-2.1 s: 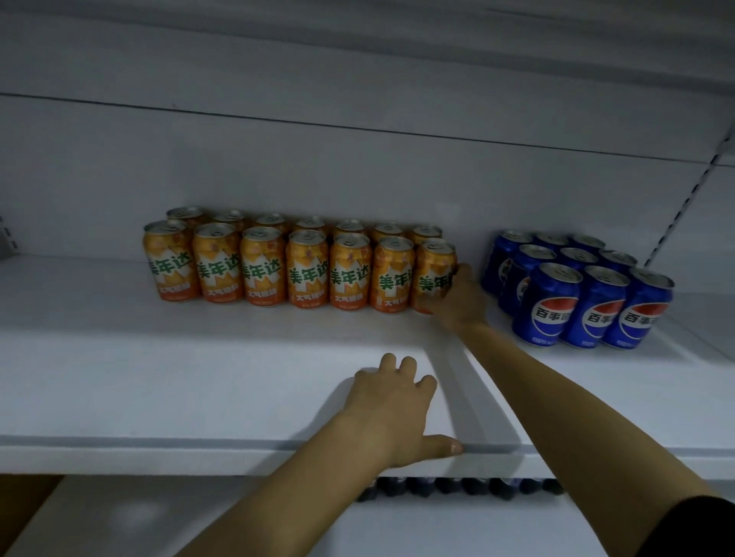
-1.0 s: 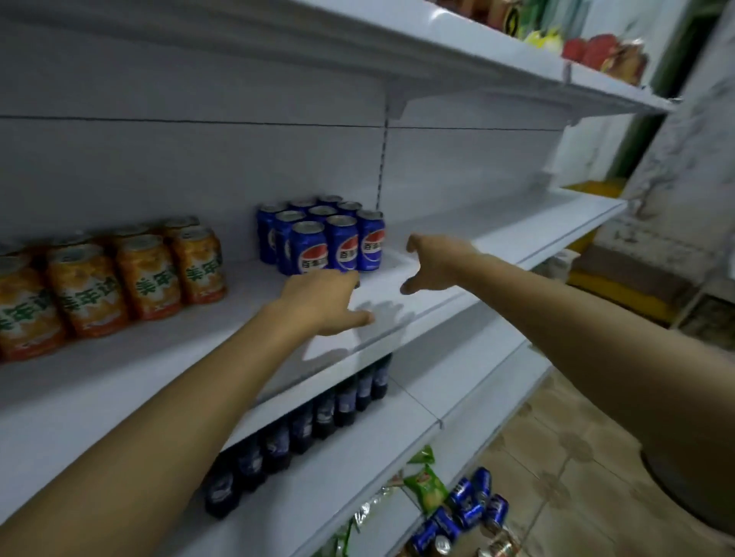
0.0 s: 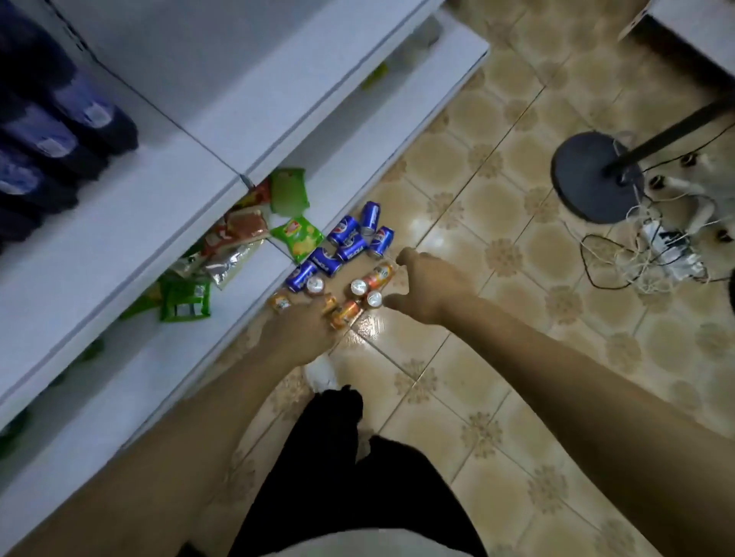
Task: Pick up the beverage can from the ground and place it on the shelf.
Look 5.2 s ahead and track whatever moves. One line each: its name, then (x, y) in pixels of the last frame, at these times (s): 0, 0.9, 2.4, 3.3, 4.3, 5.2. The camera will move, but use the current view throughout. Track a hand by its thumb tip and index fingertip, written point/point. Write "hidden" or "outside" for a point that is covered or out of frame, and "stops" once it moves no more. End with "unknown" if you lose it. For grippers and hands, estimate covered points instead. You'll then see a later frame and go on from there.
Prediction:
left hand: (340, 334)/(326, 306) (381, 324)/(367, 314) unknown
right hand: (383, 298)/(397, 255) (368, 304)/(378, 295) unknown

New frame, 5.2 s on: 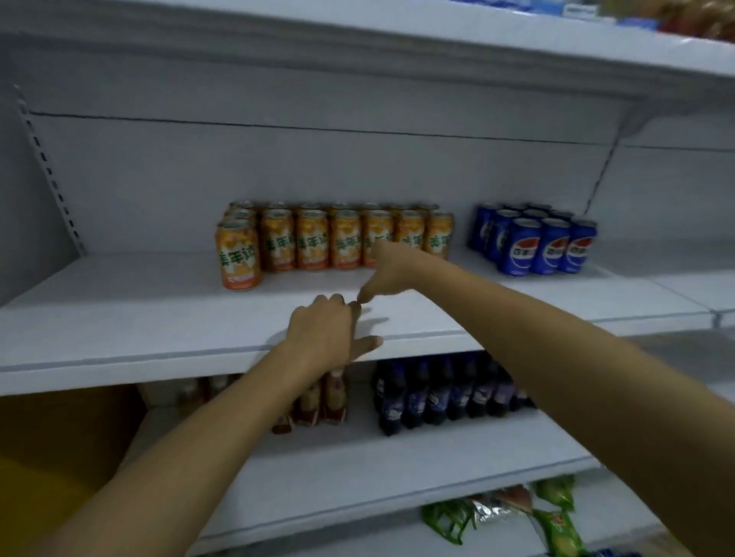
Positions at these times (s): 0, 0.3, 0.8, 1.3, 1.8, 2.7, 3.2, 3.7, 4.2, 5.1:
left hand: (383, 337)/(359, 306) (633, 482)/(592, 440) outside outside outside outside outside outside outside outside
right hand: (355, 301)/(374, 261) (700, 455)/(684, 395) outside outside outside outside outside outside outside outside

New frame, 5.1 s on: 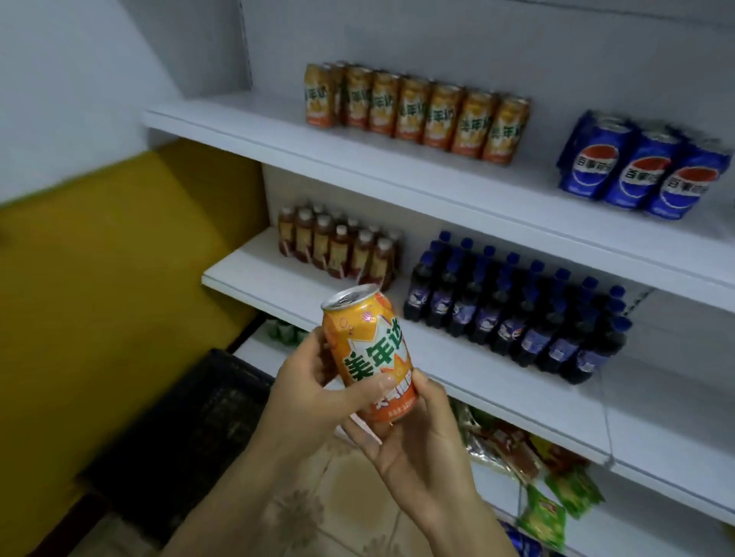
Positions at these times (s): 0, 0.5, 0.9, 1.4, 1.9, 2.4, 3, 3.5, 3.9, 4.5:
orange Mirinda can: (370, 354) (265, 269) (309, 163) (337, 137) (351, 107) stops
left hand: (392, 391)/(373, 340) (275, 296)/(272, 253) (311, 191)/(315, 131) (337, 165)/(338, 110) (312, 150)/(323, 148) (316, 154)/(331, 140) (333, 148)/(348, 142) (498, 425)/(530, 405) (489, 543)/(516, 522) (519, 532)/(524, 520)
right hand: (401, 367)/(364, 357) (246, 286)/(298, 235) (276, 168)/(358, 95) (312, 136)/(350, 96) (332, 101)/(366, 81) (331, 112)/(370, 81) (365, 137)/(397, 119) (599, 452)/(678, 438) outside outside

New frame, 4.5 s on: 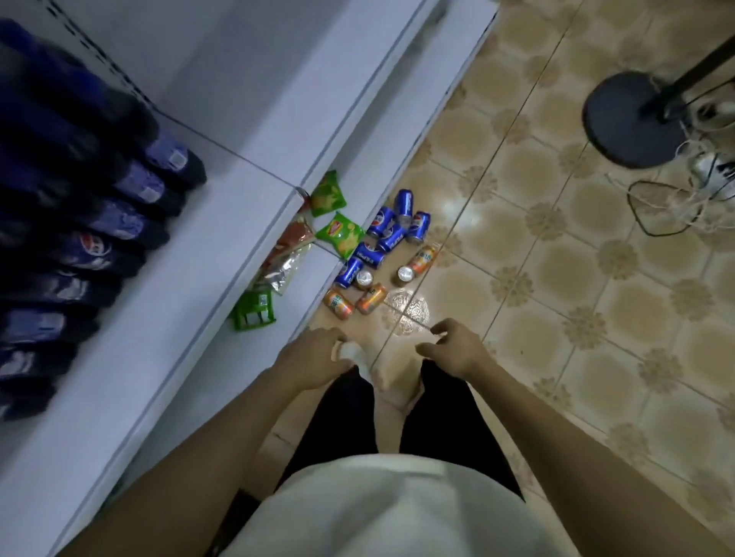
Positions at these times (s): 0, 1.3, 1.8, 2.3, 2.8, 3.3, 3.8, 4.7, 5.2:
orange Mirinda can: (371, 299) (380, 299) (406, 299) (408, 274) (441, 359) hidden hidden hidden hidden
left hand: (355, 363)/(345, 336) (383, 311)/(369, 301) unknown
right hand: (417, 346)/(432, 332) (394, 317)/(398, 323) (427, 274)/(412, 298) (407, 230)/(393, 234) (493, 406)/(392, 201) unknown

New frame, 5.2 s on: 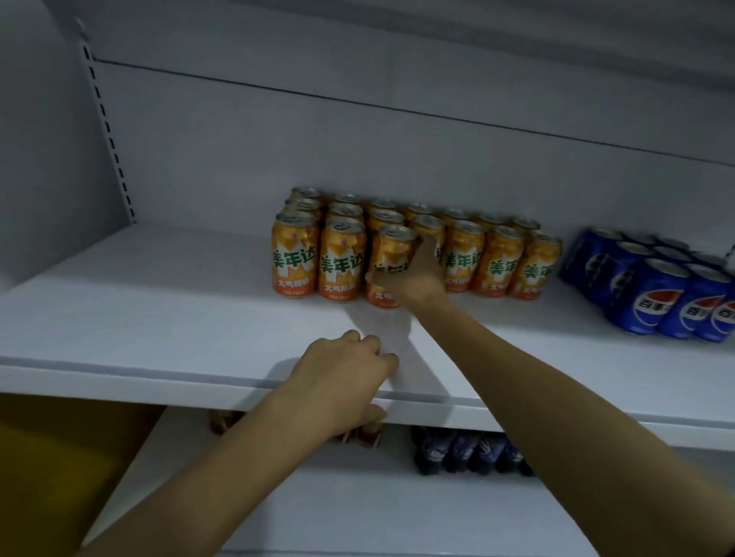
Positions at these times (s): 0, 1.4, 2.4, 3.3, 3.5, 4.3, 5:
left hand: (388, 397)/(393, 355) outside outside outside outside outside outside
right hand: (368, 270)/(421, 233) outside outside outside outside outside outside

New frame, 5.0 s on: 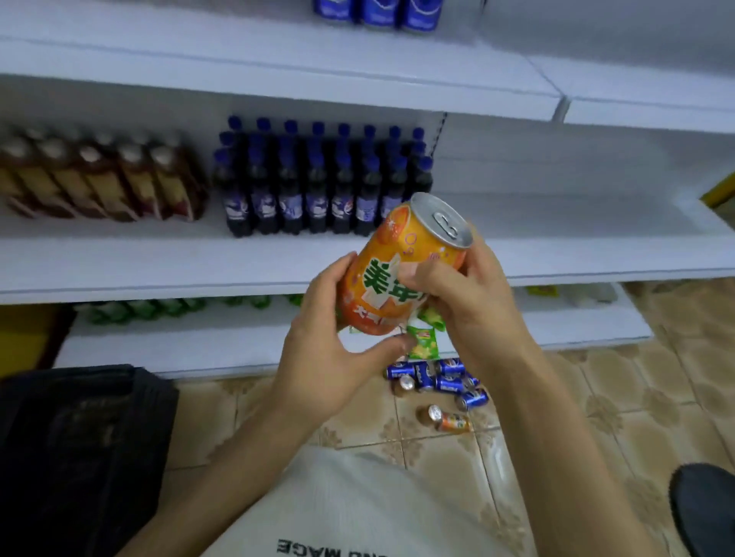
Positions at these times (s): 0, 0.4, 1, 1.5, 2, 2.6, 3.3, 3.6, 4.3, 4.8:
orange Mirinda can: (402, 265) (176, 110) outside outside outside outside hidden hidden hidden hidden
left hand: (420, 341)/(365, 251) (226, 165)/(173, 128) outside (18, 59)/(39, 41) (13, 10)/outside (46, 18)/(56, 2) (495, 256)/(504, 215) (499, 363)/(504, 337) (476, 380)/(476, 378) (469, 400)/(464, 393)
right hand: (395, 279)/(404, 224) (158, 122)/(200, 62) outside outside outside outside (531, 264)/(564, 229) (533, 394)/(557, 377) (499, 428)/(499, 443) (472, 411)/(474, 422)

